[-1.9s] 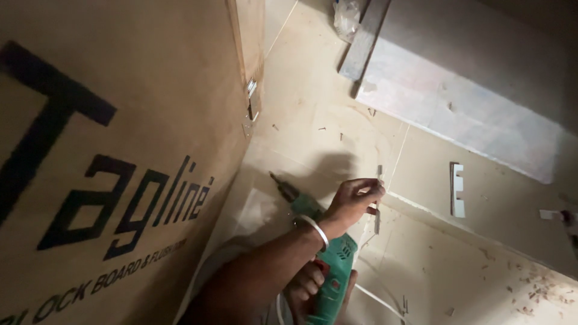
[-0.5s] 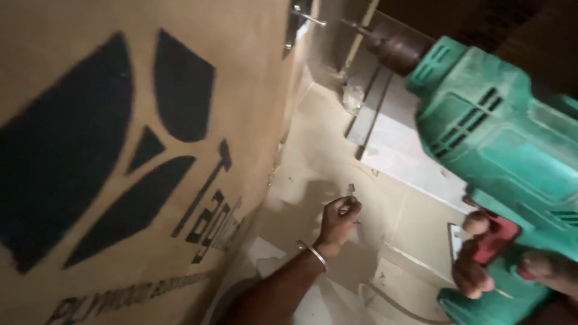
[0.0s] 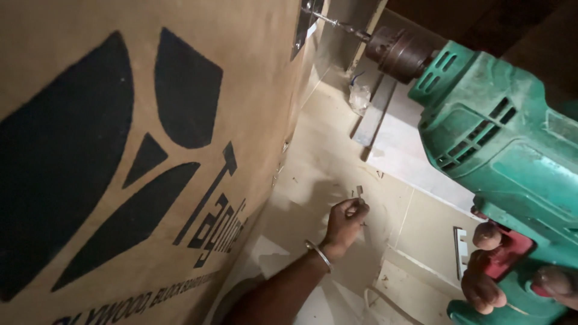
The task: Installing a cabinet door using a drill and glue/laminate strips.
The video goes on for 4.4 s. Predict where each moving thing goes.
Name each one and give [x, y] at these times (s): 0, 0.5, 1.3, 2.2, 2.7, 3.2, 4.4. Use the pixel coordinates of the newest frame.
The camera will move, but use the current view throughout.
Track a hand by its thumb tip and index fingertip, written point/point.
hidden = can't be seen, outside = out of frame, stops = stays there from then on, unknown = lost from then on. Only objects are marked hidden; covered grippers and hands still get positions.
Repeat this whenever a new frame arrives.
green electric drill: hidden [510, 152] [534, 185] [407, 294] stops
notched metal hinge leaf: [361, 204] [366, 206] [361, 212] [354, 220] [361, 224] [380, 241] [420, 297]
left hand: [368, 206]/[367, 209] [371, 209]/[371, 213] [361, 201]/[361, 198] [360, 216]/[358, 212] [366, 220]/[364, 216] [383, 230]/[382, 227] [442, 285]/[449, 292]

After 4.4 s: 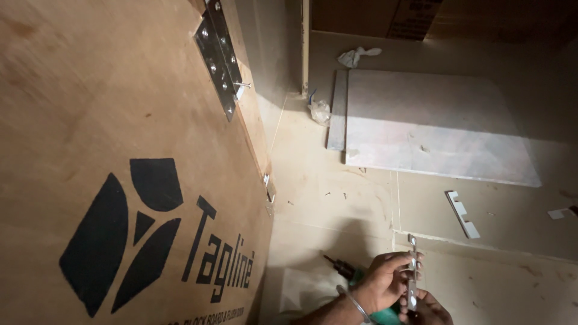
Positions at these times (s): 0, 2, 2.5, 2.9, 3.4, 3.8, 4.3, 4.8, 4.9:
green electric drill: [366, 287] hidden hidden [332, 138] [316, 152] [317, 158] [318, 148] [322, 140] [325, 139]
notched metal hinge leaf: [412, 273] [335, 207] [350, 229] [352, 232] [356, 233] [355, 232] [365, 236] stops
left hand: [410, 256]/[420, 258] [325, 201]/[333, 191] [341, 221]/[347, 214] [346, 223]/[351, 219] [349, 225]/[354, 220] [349, 224]/[354, 219] [357, 226]/[363, 221] stops

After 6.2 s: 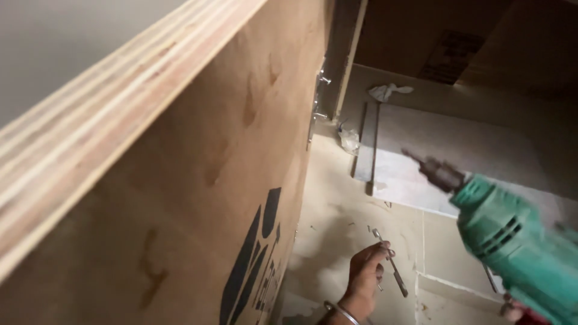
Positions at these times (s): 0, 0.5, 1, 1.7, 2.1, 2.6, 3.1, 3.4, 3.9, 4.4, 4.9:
green electric drill: hidden hidden [389, 323] [389, 323] [389, 323] [389, 323] outside outside outside stops
notched metal hinge leaf: [390, 262] [400, 279] [412, 287] [412, 285] [397, 257] [364, 245] [360, 242] [357, 242] [348, 244] [351, 243] [353, 241]
small metal screw: [325, 79] [325, 79] [325, 79] [327, 91] hidden hidden hidden hidden hidden hidden hidden
left hand: [384, 251]/[390, 248] [397, 266]/[400, 262] [410, 274]/[414, 272] [407, 271]/[412, 271] [387, 249]/[392, 245] [354, 237]/[361, 232] [350, 234]/[356, 228] [348, 234]/[353, 230] [342, 233]/[343, 232] [346, 233]/[349, 231] [349, 232]/[351, 232]

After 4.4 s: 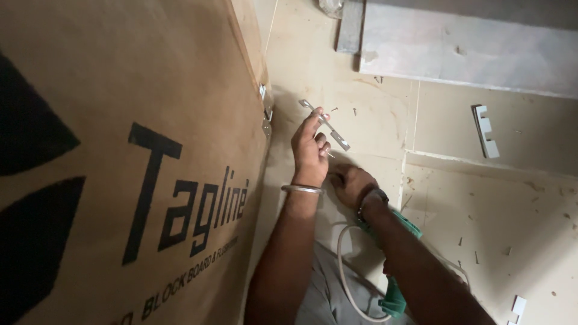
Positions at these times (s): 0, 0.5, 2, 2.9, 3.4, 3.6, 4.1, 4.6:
notched metal hinge leaf: [324, 125] [327, 122] [348, 132] [351, 130] [351, 130] [352, 133] [376, 148] [374, 141]
left hand: [316, 114]/[321, 111] [319, 112]/[324, 111] [339, 123]/[345, 115] [341, 118]/[348, 112] [341, 118]/[347, 112] [344, 123]/[351, 117] [369, 135]/[376, 132] [367, 132]/[373, 125]
right hand: [333, 178]/[330, 171] [343, 157]/[338, 161] outside outside outside outside outside outside

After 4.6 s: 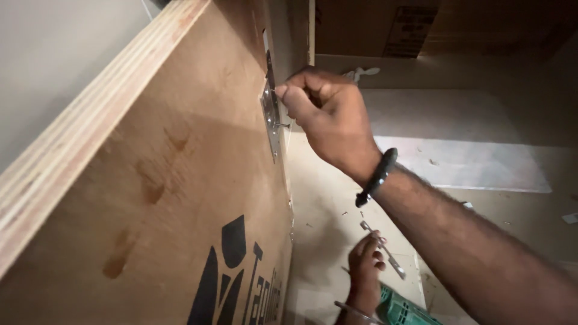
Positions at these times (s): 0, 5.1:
green electric drill: [405, 311] [448, 190]
notched metal hinge leaf: [383, 248] [360, 176]
left hand: [375, 241]/[379, 234] [367, 188]/[359, 157]
right hand: [284, 92]/[282, 102] [470, 228]/[433, 200]

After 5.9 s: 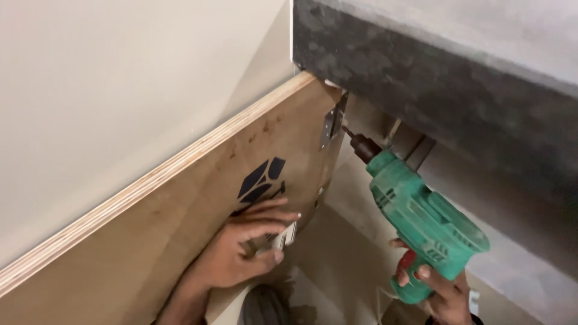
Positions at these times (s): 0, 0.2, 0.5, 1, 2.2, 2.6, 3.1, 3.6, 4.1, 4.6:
green electric drill: [423, 219] [408, 264] [363, 287] [357, 297] outside stops
notched metal hinge leaf: [285, 237] [292, 217] [277, 215] [332, 256] outside outside outside outside outside outside
left hand: [279, 257]/[288, 234] [286, 239]/[293, 215] [277, 224]/[286, 206] [318, 248]/[336, 238] outside/[373, 304] outside/[393, 324] outside outside/[384, 308] outside/[388, 324] outside/[387, 314]
right hand: [422, 270]/[417, 229] outside/[399, 319] outside/[361, 309] [351, 316]/[344, 312] outside outside outside outside outside outside/[390, 316]

